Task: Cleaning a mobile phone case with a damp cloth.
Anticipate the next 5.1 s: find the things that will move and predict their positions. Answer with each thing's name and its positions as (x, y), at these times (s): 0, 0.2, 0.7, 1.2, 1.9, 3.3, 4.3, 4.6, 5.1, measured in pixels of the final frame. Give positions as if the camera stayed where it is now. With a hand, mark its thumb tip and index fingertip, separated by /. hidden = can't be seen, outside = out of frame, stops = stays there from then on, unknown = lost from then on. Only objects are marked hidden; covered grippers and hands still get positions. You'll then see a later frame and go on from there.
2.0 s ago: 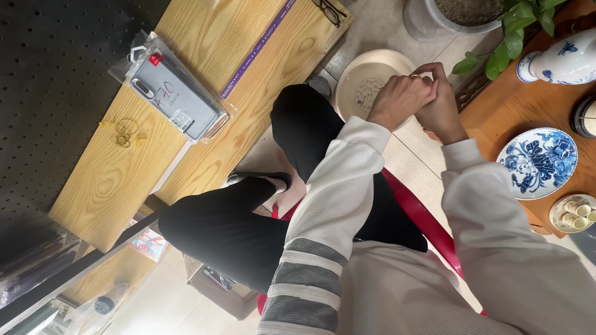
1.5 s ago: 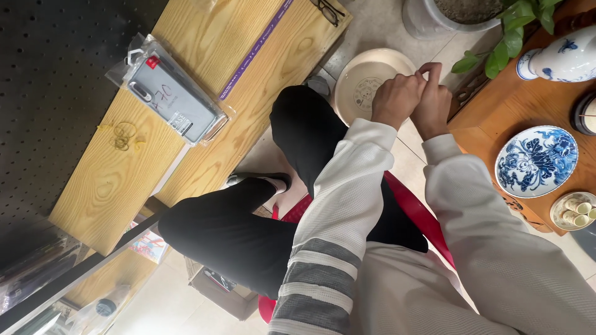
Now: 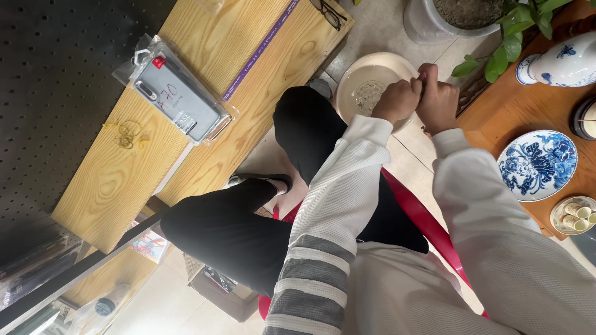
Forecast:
grey cleaning cloth: hidden (431, 92) (435, 90) (357, 116) (210, 165) (209, 172) (197, 196) (215, 164) (199, 173)
left hand: (416, 81)/(413, 95) (424, 79)/(421, 97) (425, 73)/(424, 93) (426, 69)/(421, 50) (213, 172)/(211, 152) (219, 190)/(163, 169) (177, 192)/(177, 194) (196, 183)/(165, 164) (208, 188)/(149, 183)
right hand: (416, 76)/(422, 74) (427, 79)/(432, 70) (429, 71)/(436, 67) (419, 94)/(428, 82) (190, 169)/(184, 169) (229, 154)/(238, 147) (222, 210)/(215, 197) (234, 152)/(232, 144) (214, 170)/(195, 134)

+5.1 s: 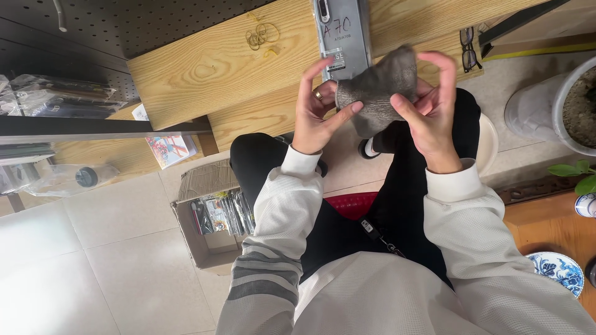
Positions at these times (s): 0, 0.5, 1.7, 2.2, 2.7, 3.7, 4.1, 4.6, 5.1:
grey cleaning cloth: (377, 91) (371, 82) (373, 101) (367, 105) (358, 113) (371, 100) (371, 103) (378, 97) (368, 115)
left hand: (359, 110)/(331, 62) (353, 94)/(346, 76) (337, 95)/(356, 82) (354, 106)/(348, 74) (341, 97)/(338, 75) (356, 122)/(352, 84) (363, 115)/(364, 92) (352, 102)/(357, 92) (350, 113)/(348, 108)
right hand: (389, 100)/(423, 58) (397, 84)/(404, 69) (396, 96)/(396, 73) (399, 88)/(392, 75) (380, 119)/(369, 106) (385, 109)/(383, 85) (383, 104)/(380, 86) (389, 107)/(385, 86) (391, 107)/(393, 99)

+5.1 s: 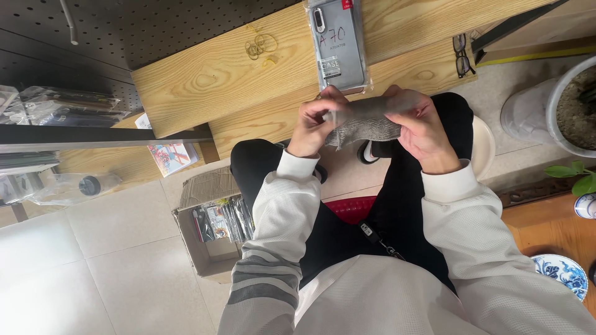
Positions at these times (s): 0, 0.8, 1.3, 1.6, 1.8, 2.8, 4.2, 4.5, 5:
grey cleaning cloth: (366, 119) (372, 115) (378, 115) (384, 105) (405, 89) (399, 87) (327, 174) (324, 185) (343, 167)
packaged phone case marked A70: (337, 43) (337, 43) (337, 43) (337, 43) (337, 43) (337, 55) (334, 130) (320, 129) (317, 142)
left hand: (348, 118)/(346, 112) (344, 119)/(343, 129) (366, 134)/(368, 118) (380, 126)/(377, 91) (346, 107)/(350, 85) (312, 79)/(306, 72) (303, 137)/(322, 128) (292, 136)/(308, 122) (291, 137)/(311, 129)
right hand: (388, 111)/(391, 104) (391, 106)/(405, 120) (411, 91)/(403, 63) (394, 97)/(375, 80) (422, 77)/(401, 58) (392, 73)/(399, 59) (335, 176)/(318, 171) (332, 188)/(316, 184) (347, 168)/(331, 163)

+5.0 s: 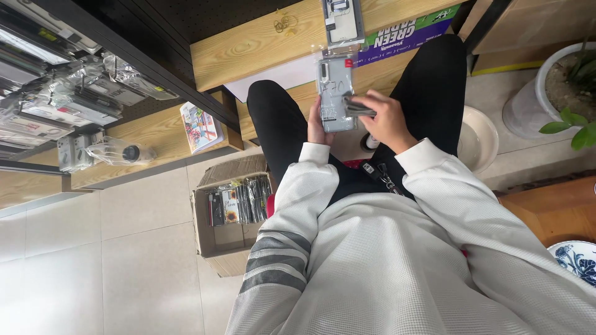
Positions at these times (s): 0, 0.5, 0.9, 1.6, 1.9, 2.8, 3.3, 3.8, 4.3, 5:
grey cleaning cloth: (358, 107) (373, 100) (390, 89) (349, 129) (379, 98) (369, 101) (396, 73) (383, 89) (368, 108) (366, 107)
packaged phone case marked A70: (336, 92) (349, 97) (366, 108) (352, 98) (362, 113) (361, 98) (363, 97) (348, 94) (331, 88) (346, 86)
left hand: (315, 94)/(330, 93) (327, 98)/(341, 98) (354, 102)/(370, 107) (315, 101)/(345, 97) (327, 105)/(364, 104) (328, 95)/(352, 92) (346, 100)/(352, 91) (332, 99)/(337, 90) (317, 95)/(327, 93) (326, 96)/(338, 90)
right hand: (361, 111)/(348, 102) (369, 101)/(366, 92) (383, 90)/(383, 83) (353, 131)/(342, 126) (377, 101)/(371, 89) (365, 104)/(360, 95) (390, 78)/(393, 67) (379, 92)/(376, 85) (365, 115)/(360, 106) (367, 107)/(357, 100)

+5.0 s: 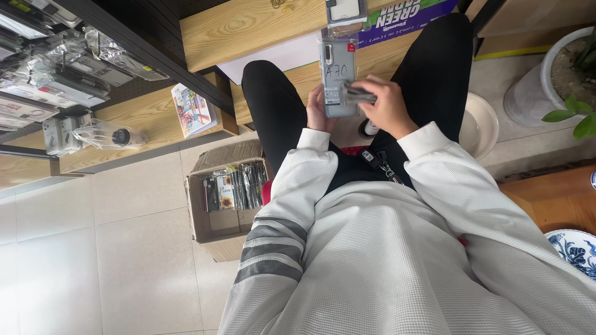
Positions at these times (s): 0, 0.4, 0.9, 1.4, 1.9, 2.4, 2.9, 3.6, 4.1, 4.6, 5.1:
grey cleaning cloth: (358, 96) (351, 101) (353, 95) (340, 114) (343, 109) (352, 97) (354, 93) (379, 66) (375, 66) (365, 78) (339, 104)
packaged phone case marked A70: (338, 75) (355, 81) (354, 85) (346, 79) (317, 78) (323, 75) (328, 76) (350, 88) (353, 91) (348, 89) (334, 84)
left hand: (318, 86)/(331, 79) (336, 85)/(350, 84) (330, 84)/(345, 87) (317, 85)/(338, 78) (298, 82)/(313, 70) (305, 76)/(322, 74) (307, 84)/(322, 79) (331, 88)/(351, 87) (335, 92)/(358, 94) (336, 94)/(349, 81) (320, 88)/(332, 75)
right hand: (359, 96)/(348, 89) (355, 101)/(344, 92) (358, 99)/(346, 87) (344, 116)/(332, 111) (345, 112)/(335, 106) (353, 100)/(343, 94) (354, 99)/(346, 86) (372, 70)/(374, 58) (371, 71)/(370, 56) (356, 79)/(357, 68) (343, 110)/(333, 97)

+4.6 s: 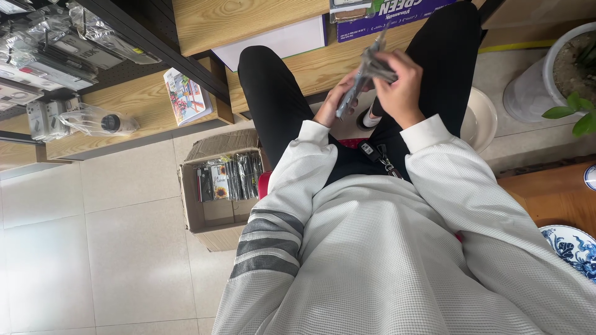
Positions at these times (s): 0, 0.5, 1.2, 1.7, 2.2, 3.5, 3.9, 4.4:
grey cleaning cloth: (378, 69) (349, 95) (371, 76) (372, 73) (389, 62) (388, 77) (368, 90) (358, 98)
packaged phone case marked A70: (359, 79) (344, 73) (335, 66) (350, 64) (369, 89) (371, 91) (370, 76) (360, 75)
left hand: (346, 84)/(360, 71) (330, 76)/(343, 63) (327, 75)/(326, 68) (334, 74)/(343, 67) (360, 88)/(365, 78) (343, 75)/(371, 80) (339, 73)/(365, 75) (325, 71)/(351, 74)
right hand: (368, 69)/(370, 57) (353, 102)/(343, 88) (361, 82)/(363, 69) (367, 77)/(366, 63) (382, 66)/(384, 50) (383, 79)/(379, 67) (370, 99)/(363, 81) (360, 101)/(350, 92)

